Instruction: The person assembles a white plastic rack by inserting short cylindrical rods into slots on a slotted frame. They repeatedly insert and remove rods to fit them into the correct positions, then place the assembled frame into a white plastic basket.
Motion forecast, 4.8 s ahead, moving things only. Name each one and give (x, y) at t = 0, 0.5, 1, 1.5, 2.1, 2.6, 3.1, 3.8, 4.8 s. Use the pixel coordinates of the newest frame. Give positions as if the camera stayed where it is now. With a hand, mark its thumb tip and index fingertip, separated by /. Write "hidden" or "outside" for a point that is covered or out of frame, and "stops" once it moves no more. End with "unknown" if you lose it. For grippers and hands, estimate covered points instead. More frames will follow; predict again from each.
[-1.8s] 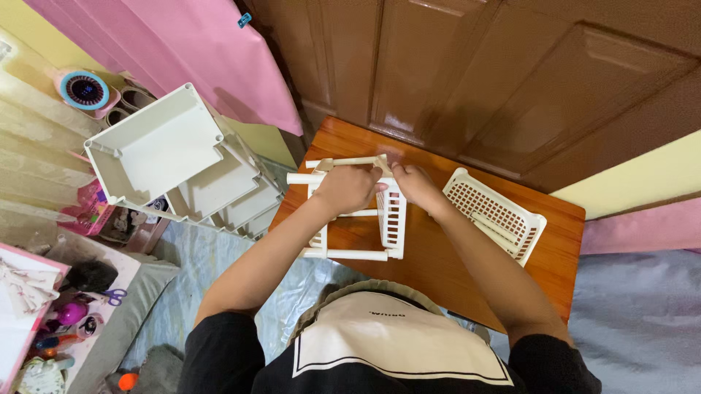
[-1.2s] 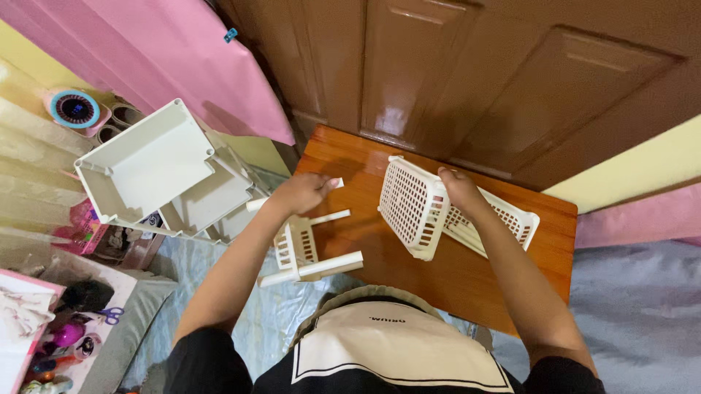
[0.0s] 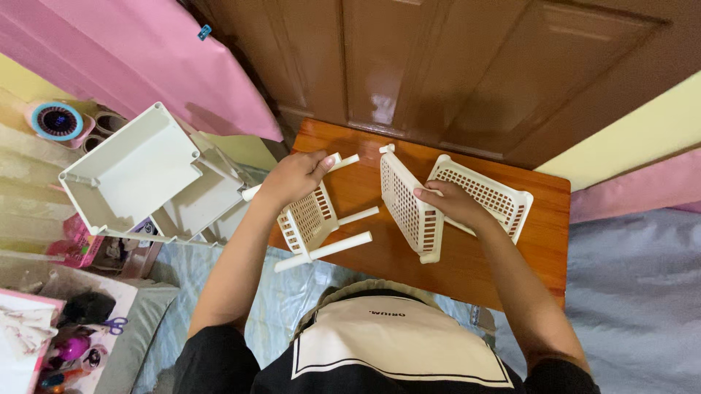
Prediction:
white slotted rack frame with legs: (308, 219) (310, 219) (311, 221) (312, 220) (314, 224) (314, 225) (316, 226) (319, 224) (319, 191)
white perforated basket tray: (411, 205) (418, 212) (424, 203) (467, 196) (481, 205) (484, 200) (474, 193) (463, 180) (463, 180)
white cylindrical rod: (341, 245) (341, 246) (341, 245) (342, 245) (344, 248) (344, 248) (346, 249) (354, 246) (362, 220)
white cylindrical rod: (326, 162) (331, 163) (331, 163) (334, 162) (336, 165) (334, 165) (331, 167) (343, 164) (347, 144)
left hand: (330, 159)/(323, 165) (335, 161)/(330, 163) (335, 160)/(325, 169) (338, 160)/(327, 168) (341, 163)/(329, 171) (337, 164)/(326, 171) (337, 165)/(325, 173) (349, 164)/(338, 168) (332, 234)/(322, 208)
right hand: (416, 191)/(418, 200) (427, 203)/(426, 208) (441, 232)/(443, 225) (487, 250)/(486, 239) (502, 253)/(497, 243) (498, 250)/(496, 239) (489, 244)/(487, 229) (393, 220)/(390, 212) (384, 223)/(380, 213)

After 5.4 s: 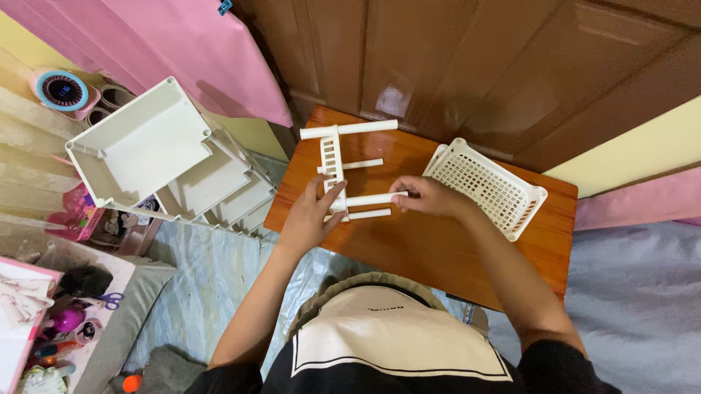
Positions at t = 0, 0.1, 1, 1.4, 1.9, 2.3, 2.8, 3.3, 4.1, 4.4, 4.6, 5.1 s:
white cylindrical rod: (376, 199) (378, 196) (380, 194) (380, 194) (386, 190) (379, 192) (383, 190) (381, 187) stops
left hand: (345, 214)/(343, 182) (345, 211)/(345, 177) (352, 211)/(352, 172) (351, 213)/(352, 173) (352, 212)/(351, 172) (350, 210)/(350, 171) (351, 208)/(352, 170) (350, 207)/(349, 168) stops
right hand: (395, 201)/(393, 200) (391, 193)/(392, 197) (369, 192)/(397, 202) (371, 200)/(390, 199) (366, 185)/(379, 209) (367, 196)/(388, 202) (371, 199)/(385, 199) (367, 187)/(387, 200) (371, 200)/(384, 189) (368, 179)/(384, 197) (370, 186)/(395, 201) (374, 197)/(391, 187)

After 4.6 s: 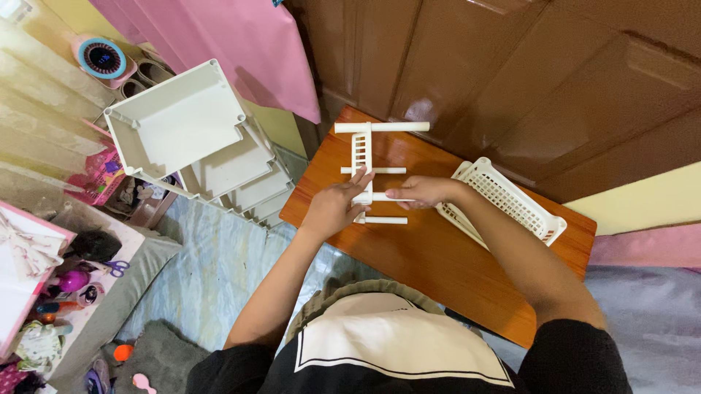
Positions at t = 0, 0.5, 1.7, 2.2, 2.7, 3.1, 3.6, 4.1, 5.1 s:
right hand: (389, 194)/(410, 213) (391, 206)/(409, 199) (390, 202)/(407, 206) (393, 184)/(406, 215) (387, 208)/(407, 206) (390, 195)/(408, 214) (391, 204)/(416, 216) (391, 217)/(413, 211) (387, 214)/(409, 213)

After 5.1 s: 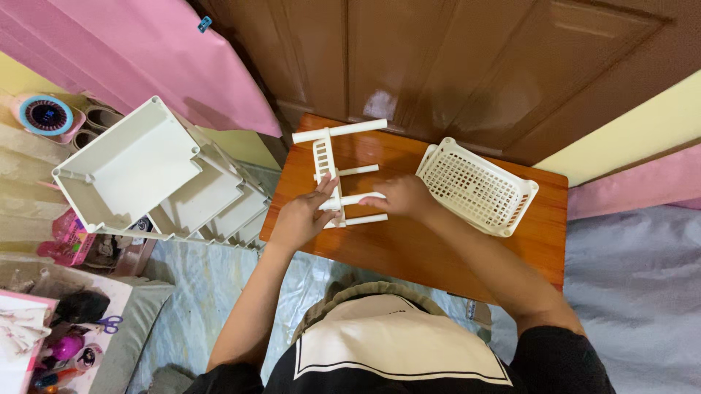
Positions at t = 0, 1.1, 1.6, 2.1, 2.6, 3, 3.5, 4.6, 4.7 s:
white slotted rack frame with legs: (326, 172) (328, 182) (333, 183) (366, 197) (383, 209) (402, 215) (392, 220) (396, 226) (397, 226)
white cylindrical rod: (367, 198) (467, 210) (461, 210) hidden hidden hidden hidden hidden hidden
white cylindrical rod: (358, 127) (360, 131) (367, 135) (411, 161) (425, 179) (442, 185) (443, 186) (440, 193) (440, 194)
left hand: (337, 216)/(336, 178) (332, 222)/(334, 182) (330, 225)/(339, 190) (354, 243)/(374, 212) (365, 254)/(393, 226) (402, 255)/(407, 212) (428, 192)/(407, 170) (420, 209)/(406, 192) (420, 210)/(405, 192)
right hand: (363, 206)/(385, 199) (472, 215)/(476, 209) (469, 213)/(477, 203) (467, 166)/(453, 166) (441, 175)/(440, 189) (455, 181)/(451, 191) (438, 166)/(437, 198) (438, 199)/(445, 200) (437, 200)/(447, 199)

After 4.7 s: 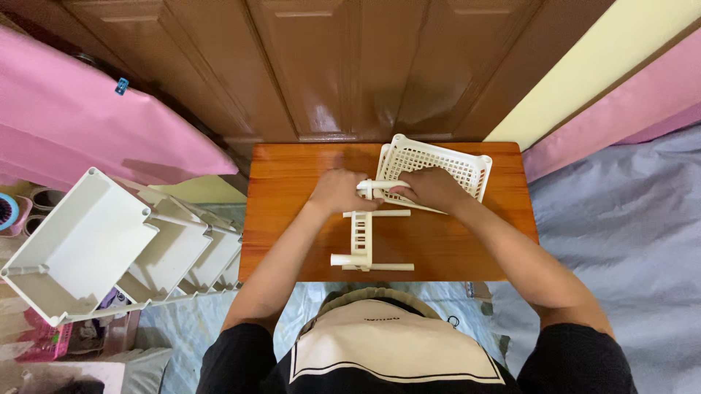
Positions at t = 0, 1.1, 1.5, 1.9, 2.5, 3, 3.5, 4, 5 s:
right hand: (394, 191)/(404, 187) (388, 192)/(402, 181) (378, 172)/(400, 194) (376, 179)/(401, 190) (378, 163)/(393, 190) (381, 187)/(395, 191) (383, 170)/(397, 191) (379, 179)/(403, 193) (383, 192)/(397, 183)

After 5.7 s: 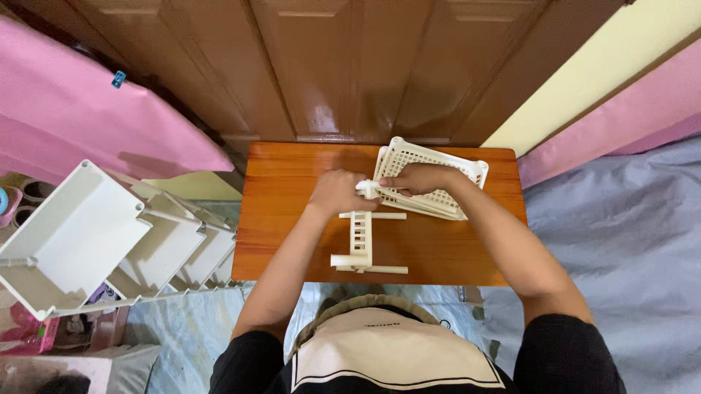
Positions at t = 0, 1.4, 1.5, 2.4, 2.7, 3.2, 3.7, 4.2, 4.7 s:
white cylindrical rod: (392, 189) (419, 216) (420, 220) (428, 192) (427, 193) (424, 192) hidden hidden hidden
left hand: (376, 204)/(360, 193) (376, 198)/(359, 179) (379, 199)/(362, 178) (379, 200)/(363, 175) (379, 199)/(364, 176) (380, 198)/(364, 175) (381, 199)/(362, 176) (374, 199)/(363, 179) (359, 229)/(354, 193)
right hand: (380, 182)/(412, 197) (423, 222)/(428, 210) (423, 226)/(428, 212) (433, 195)/(437, 188) (433, 194)/(433, 188) (432, 195)/(432, 184) (419, 202)/(418, 190) (389, 213)/(383, 194) (393, 190)/(392, 182)

